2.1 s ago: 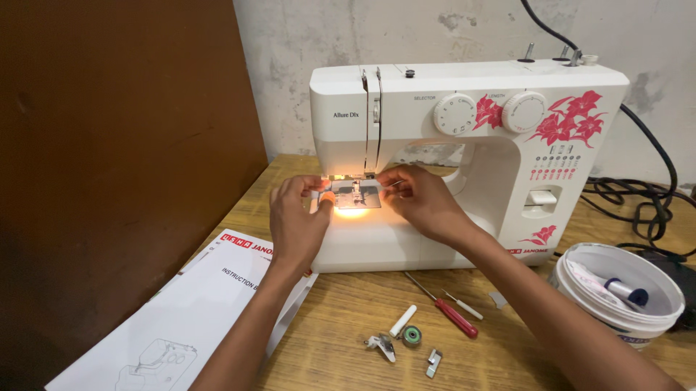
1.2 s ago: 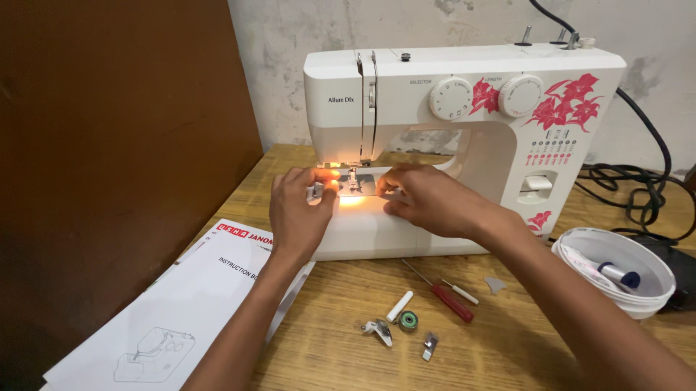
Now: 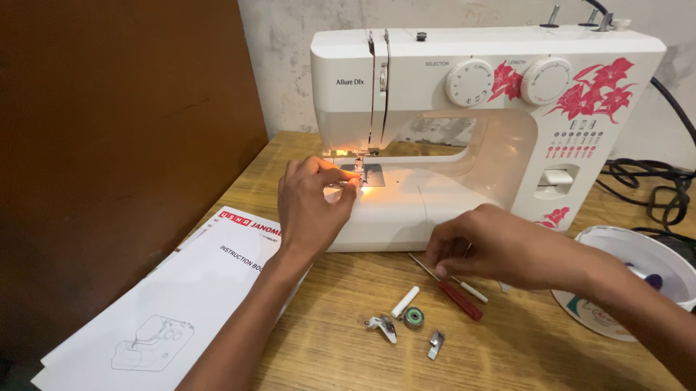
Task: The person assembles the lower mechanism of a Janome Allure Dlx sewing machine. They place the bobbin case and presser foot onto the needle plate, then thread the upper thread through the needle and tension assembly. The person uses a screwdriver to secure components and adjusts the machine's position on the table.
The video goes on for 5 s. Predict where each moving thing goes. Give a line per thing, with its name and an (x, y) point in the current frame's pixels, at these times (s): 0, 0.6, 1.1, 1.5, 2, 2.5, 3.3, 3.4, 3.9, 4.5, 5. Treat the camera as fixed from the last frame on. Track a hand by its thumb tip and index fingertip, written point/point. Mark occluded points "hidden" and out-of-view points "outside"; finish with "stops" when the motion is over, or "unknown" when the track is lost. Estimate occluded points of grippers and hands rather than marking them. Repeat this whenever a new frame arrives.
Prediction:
white Janome sewing machine: (478, 139) (478, 139) (481, 143) (475, 144) (458, 142) (460, 150) (458, 152) (459, 152) (454, 147) stops
left hand: (353, 185)/(353, 180) (329, 167)/(317, 155) (325, 155)/(340, 160) (324, 167)/(340, 168) (338, 179)/(342, 175) (338, 194)/(348, 186) (355, 202)/(357, 198) (356, 204)/(358, 200) (373, 201)/(360, 203) (375, 197)/(371, 190) (366, 201)/(376, 197)
right hand: (436, 272)/(434, 263) (456, 269)/(463, 254) (474, 250)/(454, 179) (486, 234)/(453, 171) (504, 218)/(458, 162) (512, 213)/(461, 162) (509, 213)/(465, 167) (510, 210)/(462, 163) (513, 210)/(468, 168) (474, 210)/(460, 191) (481, 215)/(468, 207)

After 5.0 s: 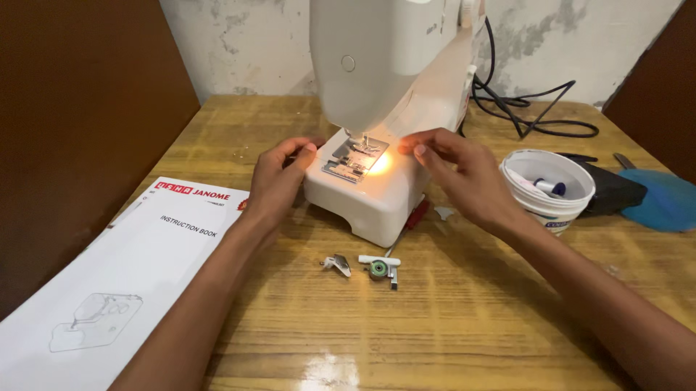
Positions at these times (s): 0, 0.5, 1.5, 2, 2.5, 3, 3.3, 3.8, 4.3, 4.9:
white plastic tube cap: (380, 260) (378, 239) (360, 246) stops
bobbin case with green thread: (377, 269) (377, 257) (359, 269) stops
small metal presser foot: (393, 278) (393, 278) (410, 288) (407, 286) (388, 271) (389, 269) (386, 262) stops
left hand: (311, 150)/(321, 147) (311, 150)/(315, 153) (315, 150)/(317, 152) (323, 144)/(325, 139) (328, 146)/(326, 133) (326, 139)/(329, 134) (335, 131)/(336, 129) (335, 135)/(337, 133) (329, 145)/(339, 127) (331, 148)/(341, 127)
right hand: (422, 151)/(410, 146) (405, 283)/(380, 259) (406, 265)/(380, 252) (423, 308)/(397, 285) (393, 278)/(384, 271) (396, 272)/(397, 267) (397, 148)/(395, 131) (387, 150)/(380, 130) (399, 154)/(434, 129) (406, 153)/(435, 126)

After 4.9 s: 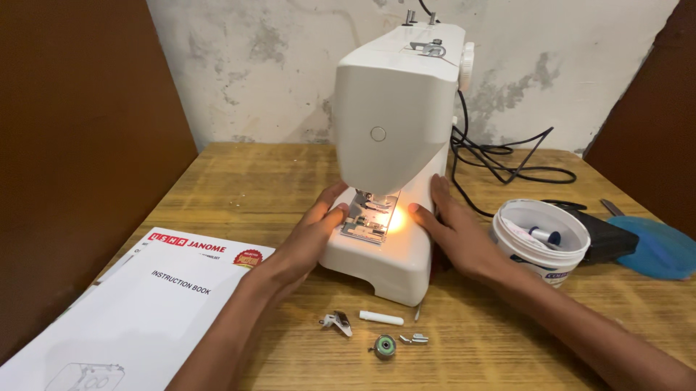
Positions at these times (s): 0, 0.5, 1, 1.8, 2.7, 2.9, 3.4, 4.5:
left hand: (345, 206)/(352, 182) (352, 207)/(350, 188) (354, 201)/(355, 195) stops
right hand: (416, 208)/(441, 180) (412, 204)/(431, 173) (396, 227)/(403, 203) (404, 222)/(397, 198) (388, 222)/(396, 202) (388, 220)/(395, 202) (402, 211)/(402, 200) (418, 187)/(413, 175)

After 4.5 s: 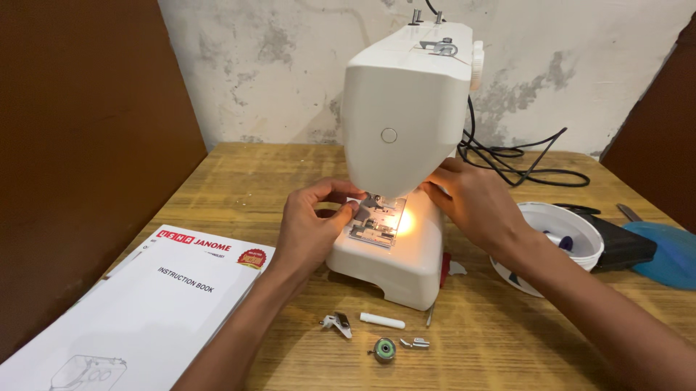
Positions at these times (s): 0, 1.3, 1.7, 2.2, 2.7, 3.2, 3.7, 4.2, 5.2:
right hand: (425, 189)/(421, 177) (397, 235)/(400, 216) (386, 234)/(395, 215) (390, 229)/(404, 207) (388, 232)/(403, 210) (396, 217)/(399, 189) (394, 225)/(407, 203) (400, 223)/(406, 200) (399, 220)/(403, 197)

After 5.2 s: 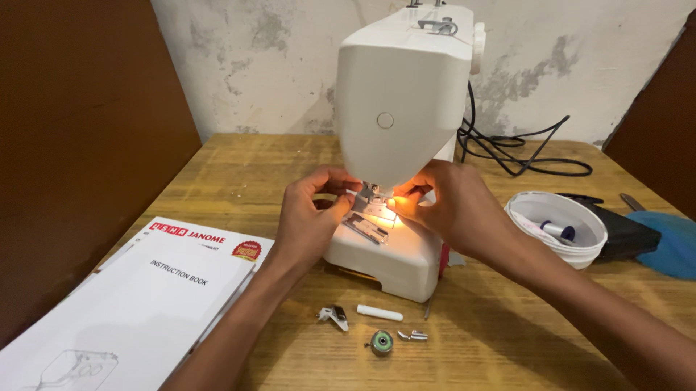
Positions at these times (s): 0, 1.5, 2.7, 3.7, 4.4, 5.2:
left hand: (349, 200)/(357, 185) (350, 198)/(356, 187) (351, 197)/(359, 188) (365, 204)/(363, 196) (363, 204)/(361, 193) (366, 203)/(364, 199)
right hand: (396, 208)/(400, 185) (405, 209)/(409, 175) (409, 204)/(411, 175) (390, 206)/(399, 188) (400, 211)/(404, 194) (408, 213)/(411, 174)

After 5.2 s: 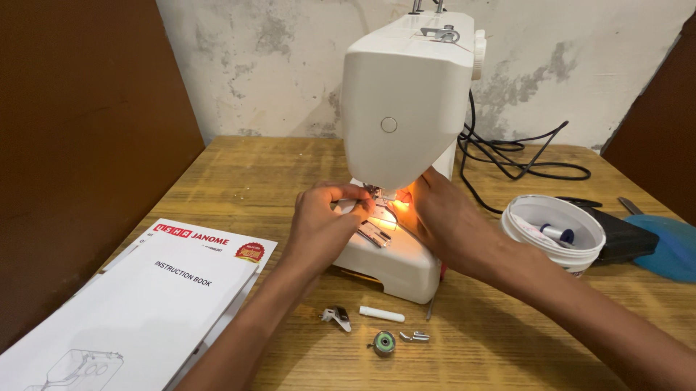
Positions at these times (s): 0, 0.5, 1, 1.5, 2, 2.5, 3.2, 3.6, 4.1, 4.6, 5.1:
left hand: (370, 206)/(368, 203) (371, 204)/(367, 199) (370, 207)/(368, 207) (370, 205)/(369, 201) (364, 198)/(367, 196) (357, 192)/(358, 184) (356, 196)/(361, 187) (355, 193)/(357, 191) (357, 191)/(360, 172) (358, 172)/(371, 151) (351, 164)/(362, 133)
right hand: (410, 217)/(414, 179) (414, 214)/(418, 184) (400, 211)/(411, 180) (398, 211)/(408, 197) (397, 208)/(405, 189) (396, 212)/(407, 198) (397, 212)/(405, 195) (402, 213)/(404, 194) (418, 198)/(418, 190) (415, 197)/(415, 191) (410, 195)/(414, 194)

